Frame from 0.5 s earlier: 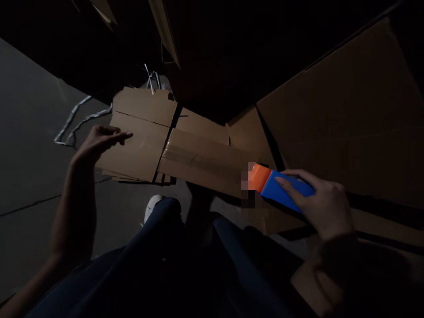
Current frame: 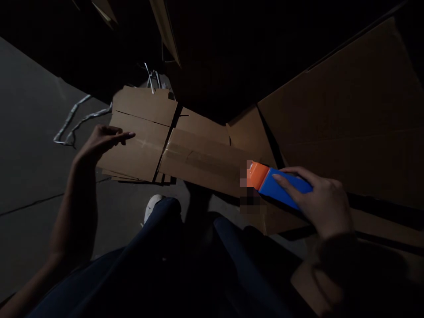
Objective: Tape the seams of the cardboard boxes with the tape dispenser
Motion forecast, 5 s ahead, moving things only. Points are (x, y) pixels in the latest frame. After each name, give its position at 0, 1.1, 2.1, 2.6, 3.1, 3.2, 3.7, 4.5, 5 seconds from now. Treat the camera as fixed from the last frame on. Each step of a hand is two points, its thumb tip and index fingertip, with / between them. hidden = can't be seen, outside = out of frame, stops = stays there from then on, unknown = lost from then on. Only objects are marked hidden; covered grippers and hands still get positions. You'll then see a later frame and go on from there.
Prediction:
left hand: (134, 136)/(124, 144) (148, 142)/(135, 150) (172, 153)/(166, 159) unknown
right hand: (275, 173)/(279, 173) (267, 172)/(276, 169) (270, 170)/(275, 167) (277, 165)/(276, 167) (277, 165)/(275, 166) (278, 165)/(275, 166) (282, 166)/(277, 167) stops

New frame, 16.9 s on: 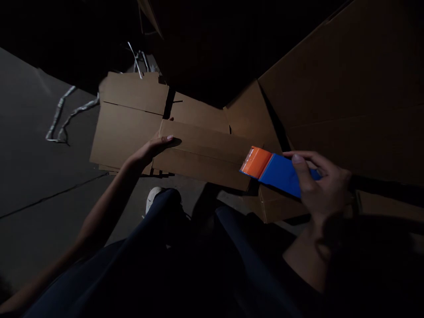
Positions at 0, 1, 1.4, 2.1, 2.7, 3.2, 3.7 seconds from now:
blue and orange tape dispenser: (278, 171) (280, 171) (280, 172) (281, 172) (284, 172) (244, 181) (210, 179)
narrow brown cardboard box: (203, 155) (204, 155) (204, 154) (205, 156) (205, 156) (166, 151) (152, 151)
left hand: (173, 137)/(178, 138) (217, 183)/(214, 141) (204, 171)/(221, 149) (209, 173)/(229, 159) (204, 165)/(222, 138) (172, 170)/(199, 142) (179, 136)/(185, 110)
right hand: (293, 156)/(285, 155) (297, 156)/(286, 156) (297, 156)/(286, 156) (298, 158)/(287, 158) (300, 157)/(288, 156) (267, 170)/(252, 170) (221, 173)/(216, 167)

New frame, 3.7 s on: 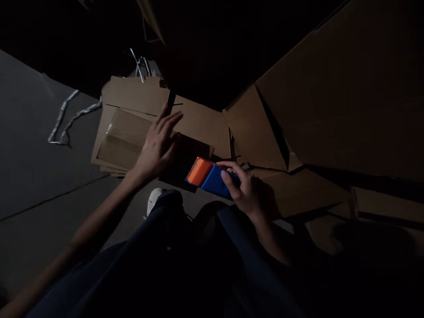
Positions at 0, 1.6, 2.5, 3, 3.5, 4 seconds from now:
blue and orange tape dispenser: (211, 178) (281, 202) (221, 182) (215, 174) (216, 170) (300, 197)
left hand: (182, 136)/(187, 112) (195, 135)/(195, 115) (193, 134)/(196, 123) stops
right hand: (222, 172)/(217, 166) (284, 205)/(278, 182) (221, 198)/(222, 174) (207, 190)/(211, 174) (215, 182)/(212, 178) (280, 204)/(302, 197)

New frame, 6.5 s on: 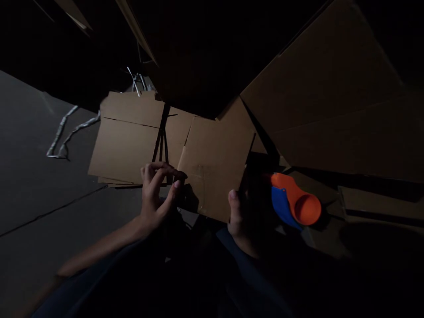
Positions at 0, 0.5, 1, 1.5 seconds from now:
left hand: (176, 180)/(180, 176) (165, 174)/(168, 163) (152, 186)/(169, 171) (154, 182)/(167, 174)

